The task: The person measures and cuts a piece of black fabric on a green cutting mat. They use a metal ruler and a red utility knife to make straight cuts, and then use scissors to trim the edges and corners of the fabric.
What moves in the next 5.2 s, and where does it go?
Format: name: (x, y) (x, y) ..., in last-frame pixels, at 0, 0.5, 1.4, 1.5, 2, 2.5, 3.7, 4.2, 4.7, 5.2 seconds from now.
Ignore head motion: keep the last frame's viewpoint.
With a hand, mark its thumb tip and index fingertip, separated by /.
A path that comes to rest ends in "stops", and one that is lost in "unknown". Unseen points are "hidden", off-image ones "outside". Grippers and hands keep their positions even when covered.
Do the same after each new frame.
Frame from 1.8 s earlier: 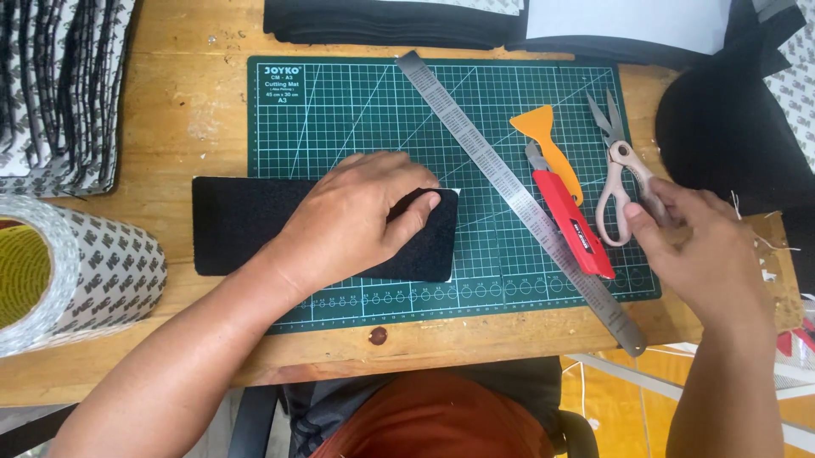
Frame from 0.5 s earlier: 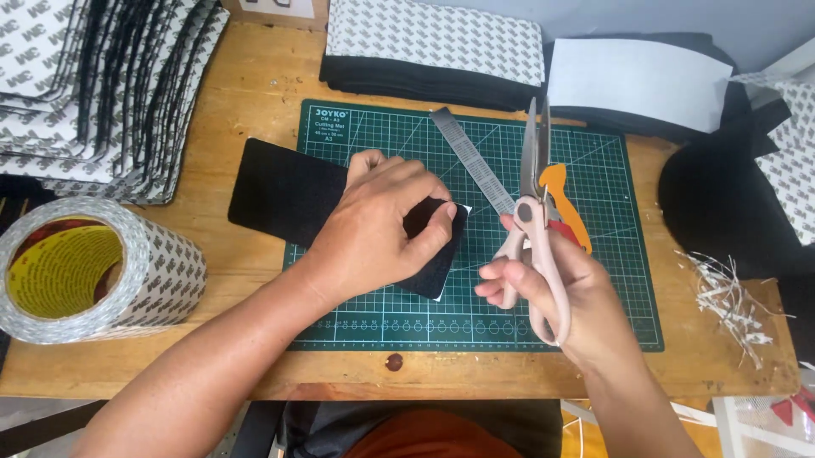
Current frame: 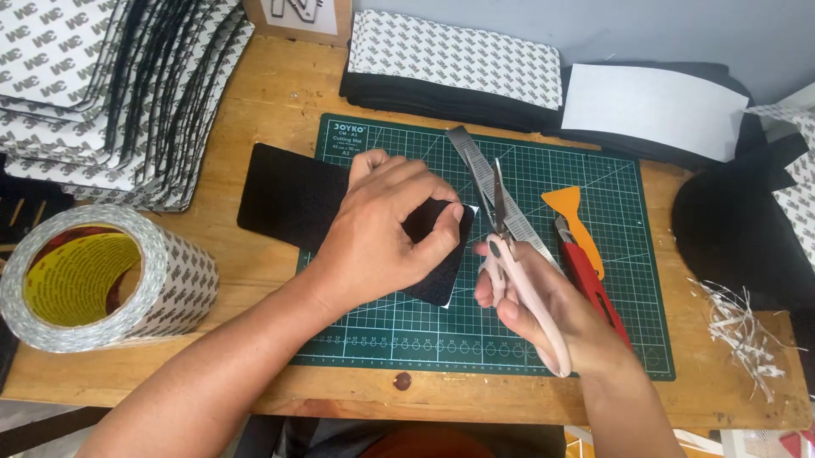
black fabric piece: (357, 219) (362, 223) (363, 224) (364, 225) (362, 226) (359, 224) (360, 231) (360, 247) (438, 337) (430, 312)
pale pink scissors: (503, 249) (489, 256) (488, 257) (488, 257) (490, 259) (489, 261) (498, 255) (530, 237) (558, 221) (537, 242)
left hand: (454, 209)/(446, 214) (462, 216)/(456, 217) (465, 218)/(457, 219) (466, 219)/(458, 219) (464, 222)/(455, 227) (463, 226)/(454, 233) (464, 222)/(454, 218) (448, 198)/(441, 192) (476, 245)/(475, 226) (459, 218)/(465, 211)
right hand: (500, 307)/(476, 253) (488, 314)/(470, 274) (486, 310)/(472, 275) (489, 311)/(474, 280) (488, 310)/(473, 276) (486, 315)/(476, 275) (499, 302)/(478, 266) (497, 293)/(501, 239) (512, 272)/(527, 227) (533, 292)/(511, 242)

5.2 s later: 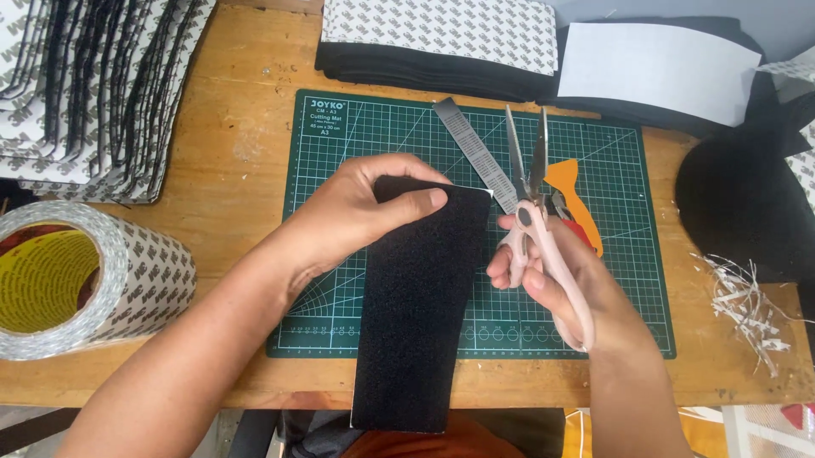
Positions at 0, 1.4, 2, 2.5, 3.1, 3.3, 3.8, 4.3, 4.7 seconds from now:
black fabric piece: (418, 300) (416, 302) (414, 302) (391, 304) (380, 305) (402, 283) (402, 190) (419, 202) (406, 225)
pale pink scissors: (531, 221) (507, 241) (506, 240) (502, 248) (512, 232) (531, 214) (534, 209) (541, 203) (532, 210)
left hand: (445, 199)/(452, 191) (448, 205)/(455, 201) (447, 205)/(454, 200) (439, 213)/(447, 208) (433, 210)/(441, 206) (430, 182)/(436, 175) (346, 88)/(339, 76) (354, 115)/(306, 72) (479, 266)/(484, 238)
right hand: (527, 275)/(504, 222) (510, 300)/(490, 259) (508, 292)/(487, 249) (503, 305)/(495, 254) (513, 282)/(491, 248) (528, 261)/(504, 230) (505, 267)/(518, 216) (514, 268)/(526, 218) (502, 272)/(511, 218)

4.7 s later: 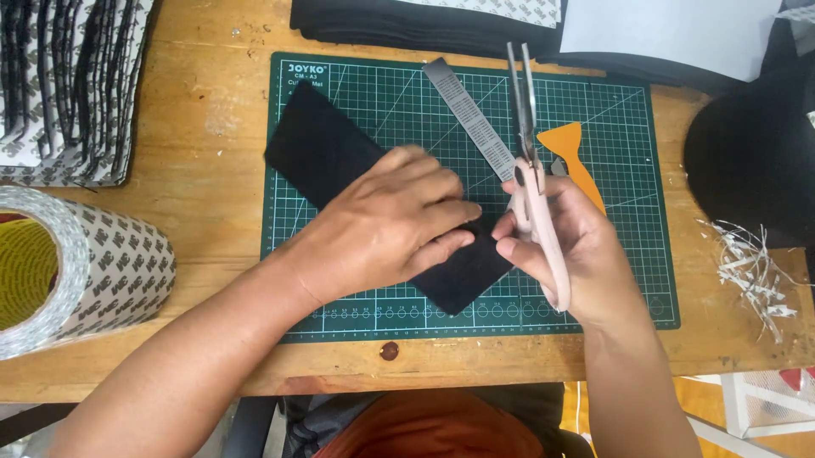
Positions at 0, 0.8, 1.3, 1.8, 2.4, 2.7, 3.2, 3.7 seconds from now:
black fabric piece: (392, 201) (355, 239) stops
pale pink scissors: (530, 179) (509, 187) (487, 200) (478, 215) (483, 237) (527, 192) (654, 185) (645, 191)
left hand: (474, 242)/(478, 212) (449, 205)/(459, 162) (448, 201)/(447, 195) (437, 201)/(441, 206) (437, 232)/(444, 237) (431, 183)/(438, 189) (416, 192)/(440, 202) (448, 226)/(458, 214)
right hand: (498, 247)/(507, 189) (503, 215)/(548, 161) (519, 230)/(529, 170) (510, 240)/(515, 184) (503, 226)/(513, 197) (494, 228)/(554, 165) (628, 226)/(679, 210) (650, 237)/(653, 204)

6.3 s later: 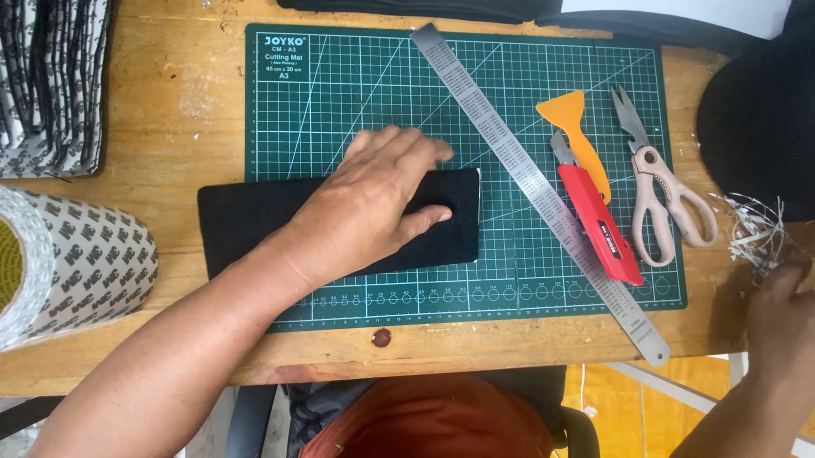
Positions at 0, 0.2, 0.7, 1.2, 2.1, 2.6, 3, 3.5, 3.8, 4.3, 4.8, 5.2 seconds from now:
black fabric piece: (340, 226) (336, 219) (382, 244) (382, 265) (385, 266) stops
pale pink scissors: (651, 165) (651, 165) (651, 165) (649, 166) (585, 259) (518, 246) (511, 241) (508, 237) (506, 235) (510, 241) (507, 234) (507, 227)
left hand: (447, 218)/(448, 160) (442, 186)/(447, 139) (408, 147)/(375, 140) (433, 178)/(438, 172) (442, 180)/(440, 162) (446, 185)/(446, 164) (447, 185)/(447, 168) (449, 186)/(446, 169) (447, 186)/(448, 167) (451, 189)/(450, 171) (449, 186)/(449, 169) (447, 183)/(444, 171)
right hand: (798, 261)/(783, 303) (780, 249)/(784, 233) (603, 234)/(624, 192) (657, 229)/(672, 187) (584, 344)/(544, 259) (530, 334)/(491, 248) (519, 324)/(487, 243) (514, 320)/(485, 243) (510, 316)/(484, 243) (515, 328)/(486, 245) (504, 309)/(484, 244) (498, 293)/(489, 240)

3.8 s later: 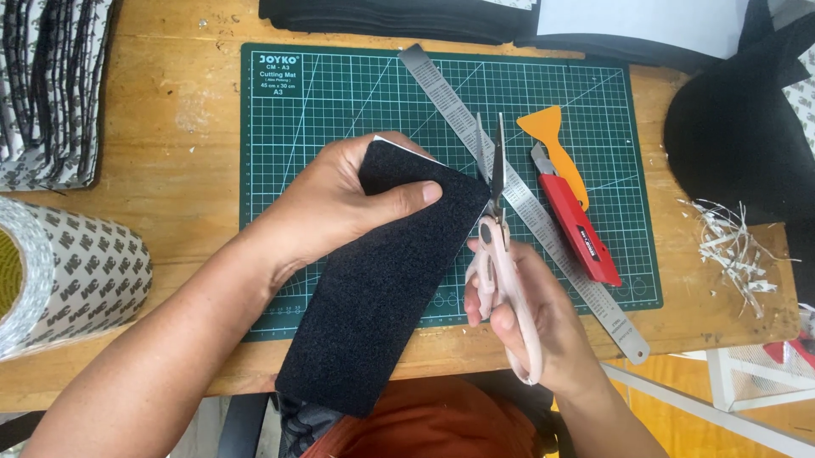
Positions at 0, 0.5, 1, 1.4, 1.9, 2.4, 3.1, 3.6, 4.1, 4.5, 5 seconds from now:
black fabric piece: (379, 274) (381, 277) (382, 274) (383, 273) (379, 276) (387, 279) (364, 289) (359, 255) (364, 249) (359, 237) (367, 234)
pale pink scissors: (492, 237) (495, 242) (492, 237) (492, 231) (545, 226) (550, 236) (648, 228) (668, 208) (661, 212) stops
metal ruler: (518, 196) (518, 196) (518, 196) (518, 196) (518, 196) (518, 196) (518, 196) (518, 196) (518, 196) (515, 205) (509, 219)
left hand: (436, 193)/(436, 175) (439, 196)/(438, 180) (438, 193)/(437, 177) (436, 190)/(432, 180) (438, 198)/(438, 181) (431, 199)/(422, 191) (435, 207)/(454, 170) (441, 198)/(461, 152) (452, 250)/(461, 205) (439, 256)/(459, 226) (456, 258)/(474, 211)
right hand: (497, 313)/(472, 247) (502, 323)/(474, 249) (491, 307)/(471, 248) (486, 293)/(476, 245) (546, 290)/(514, 238) (551, 301)/(522, 245) (607, 291)/(678, 233) (643, 257)/(688, 217) (659, 269)/(683, 210) (594, 351)/(624, 315) (591, 369)/(613, 342)

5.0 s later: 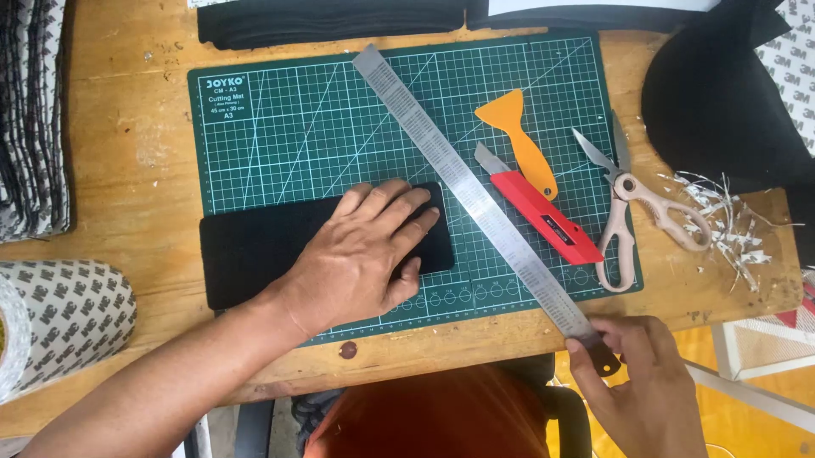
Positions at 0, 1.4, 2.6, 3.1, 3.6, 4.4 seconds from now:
metal ruler: (484, 209) (437, 254) (438, 245) stops
left hand: (418, 261)/(433, 212) (440, 266)/(440, 205) stops
right hand: (573, 353)/(594, 325) (466, 403)/(469, 407) stops

